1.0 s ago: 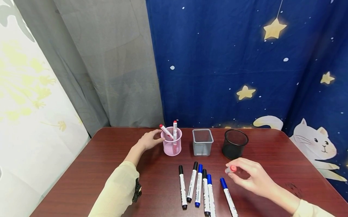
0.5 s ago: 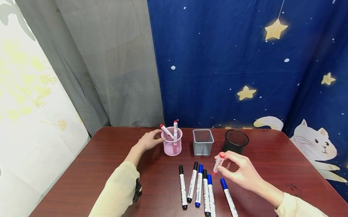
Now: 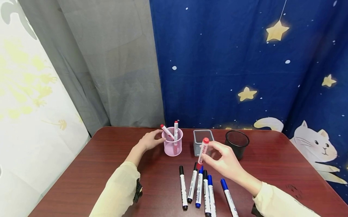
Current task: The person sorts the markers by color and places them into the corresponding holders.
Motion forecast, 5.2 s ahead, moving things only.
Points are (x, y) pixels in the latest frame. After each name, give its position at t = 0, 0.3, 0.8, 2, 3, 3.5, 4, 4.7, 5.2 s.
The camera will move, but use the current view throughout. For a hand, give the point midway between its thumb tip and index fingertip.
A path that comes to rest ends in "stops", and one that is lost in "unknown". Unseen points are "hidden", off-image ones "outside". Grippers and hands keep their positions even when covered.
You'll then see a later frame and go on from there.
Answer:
red-capped white marker: (202, 153) (195, 144) (187, 134) (176, 123) (173, 126) (167, 137) stops
right hand: (199, 153) (191, 143) (183, 131) (171, 120) (169, 124) (173, 123) (177, 126) (183, 132) (193, 141)

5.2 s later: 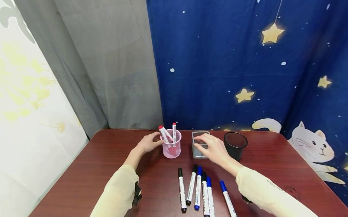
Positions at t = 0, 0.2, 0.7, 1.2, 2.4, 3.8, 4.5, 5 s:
blue-capped white marker: (198, 189) (198, 189) (198, 189) (198, 189) (199, 186) (202, 197) (211, 208) (215, 205)
left hand: (159, 138) (159, 138) (159, 138) (158, 139) (196, 198) (204, 206) (211, 214) (218, 211)
right hand: (192, 143) (197, 147) (209, 148) (208, 143) (205, 141) stops

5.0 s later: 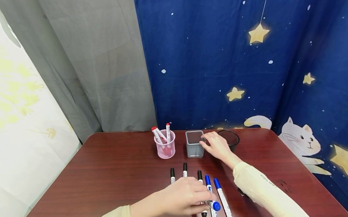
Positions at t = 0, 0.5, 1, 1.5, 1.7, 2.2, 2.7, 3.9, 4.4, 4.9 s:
blue-capped white marker: (207, 202) (204, 187) (195, 163) (190, 144) (189, 141) (188, 133) (188, 129) (190, 128) (196, 140) (196, 140)
left hand: (210, 207) (206, 186) (197, 158) (190, 139) (189, 135) (187, 127) (187, 122) (189, 122) (186, 126) (188, 131)

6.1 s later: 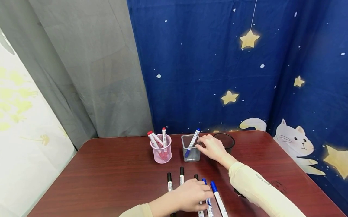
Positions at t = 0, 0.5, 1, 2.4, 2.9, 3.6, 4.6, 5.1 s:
blue-capped white marker: (208, 201) (206, 191) (205, 190) (201, 189) (208, 207) (204, 193) (193, 152) (188, 134)
left hand: (207, 204) (210, 214) (210, 216) (208, 216) (209, 214) (208, 197) (192, 148) (187, 129)

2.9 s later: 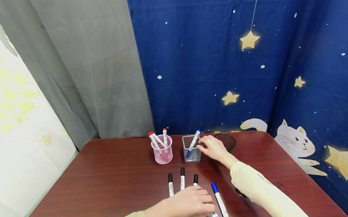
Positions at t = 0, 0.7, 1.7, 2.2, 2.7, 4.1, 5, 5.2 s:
blue-capped white marker: (209, 207) (204, 194) (194, 153) (189, 134) (189, 131) (190, 143) stops
left hand: (210, 214) (209, 197) (192, 148) (187, 129) (186, 126) (185, 136) (207, 192) (210, 204)

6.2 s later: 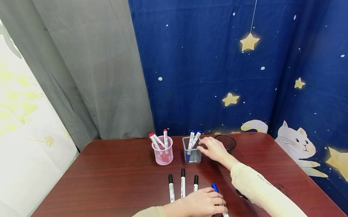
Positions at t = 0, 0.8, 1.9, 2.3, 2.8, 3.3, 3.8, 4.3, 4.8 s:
blue-capped white marker: (220, 201) (216, 202) (214, 211) (213, 191) (201, 158) (194, 142) (189, 132) stops
left hand: (221, 213) (216, 216) (216, 216) (211, 194) (200, 160) (193, 142) (188, 132) (185, 129) (185, 129)

